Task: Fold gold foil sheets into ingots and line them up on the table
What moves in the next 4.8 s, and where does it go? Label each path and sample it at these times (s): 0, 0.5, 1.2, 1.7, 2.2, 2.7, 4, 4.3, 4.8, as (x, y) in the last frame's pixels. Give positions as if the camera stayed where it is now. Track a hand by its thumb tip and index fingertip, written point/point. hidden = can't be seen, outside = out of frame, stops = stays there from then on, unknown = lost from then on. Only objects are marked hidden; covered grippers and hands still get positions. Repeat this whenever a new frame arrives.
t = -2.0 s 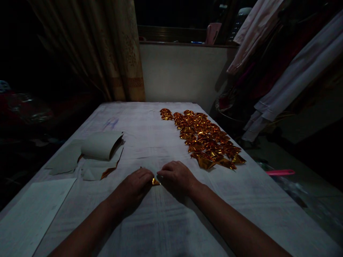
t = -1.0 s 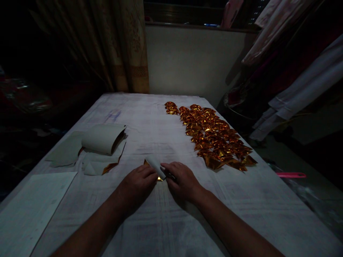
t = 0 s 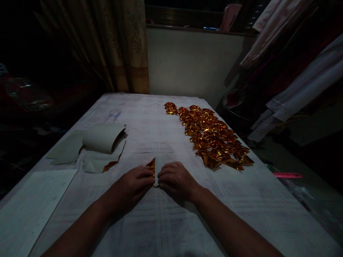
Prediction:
left hand: (152, 184)/(159, 185) (149, 191)/(159, 187) (149, 194)/(160, 188) (147, 194)/(159, 189) (150, 191)/(156, 191) (149, 181)/(151, 183) (148, 177)/(152, 177) (150, 178)/(153, 176) (155, 185)/(159, 179)
right hand: (159, 184)/(158, 184) (158, 178)/(159, 177) (159, 178)/(159, 178) (161, 175)/(161, 175) (169, 165)/(164, 160) (175, 170)/(165, 160) (172, 167)/(164, 160) (170, 169)/(164, 166) (166, 171)/(164, 170)

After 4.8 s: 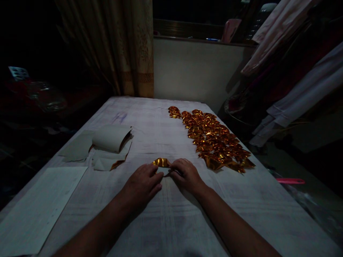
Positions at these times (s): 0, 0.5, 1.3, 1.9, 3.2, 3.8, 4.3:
left hand: (160, 183)/(164, 178) (161, 185)/(170, 172) (163, 185)/(170, 174) (163, 184)/(170, 174) (164, 186)/(169, 173) (165, 184)/(169, 173) (157, 183)/(164, 180)
right hand: (170, 171)/(168, 170) (171, 169)/(171, 168) (171, 171)/(168, 170) (172, 169)/(172, 170) (171, 169)/(173, 168) (174, 167)/(173, 164) (169, 173)/(166, 170)

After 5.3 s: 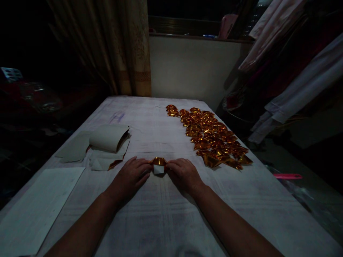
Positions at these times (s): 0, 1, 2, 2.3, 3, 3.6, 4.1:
left hand: (148, 174)/(153, 169) (150, 171)/(153, 171) (151, 165)/(154, 163) (156, 173)/(165, 164) (153, 178)/(159, 164) (151, 176)/(156, 165) (152, 174)/(157, 164)
right hand: (167, 170)/(165, 169) (169, 169)/(167, 170) (169, 165)/(165, 162) (169, 165)/(165, 162) (164, 178)/(162, 161) (162, 172)/(164, 156) (164, 180)/(162, 163)

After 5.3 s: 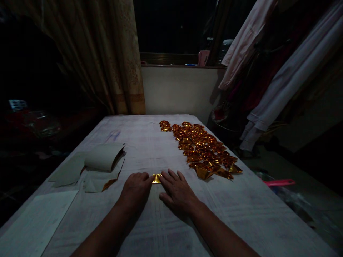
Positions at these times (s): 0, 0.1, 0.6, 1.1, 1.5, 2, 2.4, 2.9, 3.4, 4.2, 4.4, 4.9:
gold foil ingot: (156, 178) (158, 178) (157, 176) (154, 171) (155, 170) (154, 167) (155, 168) stops
left hand: (148, 184)/(154, 179) (147, 183)/(154, 178) (150, 180)/(152, 178) (148, 168)/(150, 171) (149, 172)/(150, 170) (147, 170)/(150, 168) stops
right hand: (160, 195)/(157, 177) (162, 191)/(159, 177) (164, 178)/(162, 178) (164, 170)/(159, 171) (164, 171)/(159, 169) (163, 170)/(157, 169) (164, 170)/(160, 167) (164, 170)/(159, 170) (165, 170)/(159, 170) (163, 172)/(158, 174) (162, 172)/(157, 174) (164, 170)/(161, 172)

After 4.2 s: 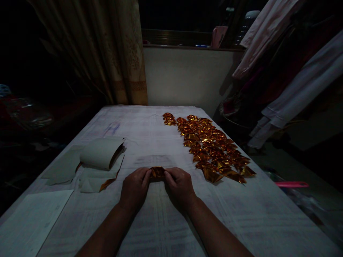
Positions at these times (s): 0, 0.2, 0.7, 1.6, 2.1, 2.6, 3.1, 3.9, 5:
gold foil ingot: (157, 173) (157, 171) (158, 171) (171, 126) stops
gold foil sheet with pale backing: (101, 153) (101, 153) (101, 153) (101, 153) (101, 153) (101, 153) (101, 153) (101, 152) (113, 154)
left hand: (150, 170)/(153, 172) (151, 170)/(154, 172) (150, 169)/(152, 170) (136, 159)/(142, 165) (137, 160)/(143, 167) (138, 161)/(143, 167) (138, 160)/(144, 167) (110, 161)/(103, 153) (103, 156)/(105, 153)
right hand: (166, 172)/(160, 174) (165, 173)/(159, 175) (168, 171)/(164, 172) (178, 125)/(178, 125) (178, 126)/(179, 127) (176, 124)/(178, 125) (163, 140)/(162, 140) (170, 172)/(164, 171) (170, 171)/(165, 165)

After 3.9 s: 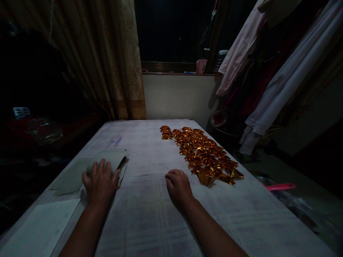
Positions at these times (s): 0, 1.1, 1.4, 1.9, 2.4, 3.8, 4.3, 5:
gold foil sheet with pale backing: (107, 162) (120, 162) (143, 175) (144, 175) (144, 176) (154, 180) (158, 187) (156, 187)
left hand: (115, 170)/(109, 163) (112, 163)/(112, 162) (131, 168)/(132, 165) (132, 170)/(132, 166) (136, 172)/(131, 161) (158, 194)/(158, 181) (153, 193)/(155, 180) (156, 203)/(154, 183)
right hand: (169, 179)/(164, 178) (169, 178)/(164, 172) (171, 173)/(167, 167) (173, 170)/(168, 166) (171, 172)/(167, 167) (172, 173)/(167, 167) (164, 184)/(162, 183) (161, 198)/(160, 191)

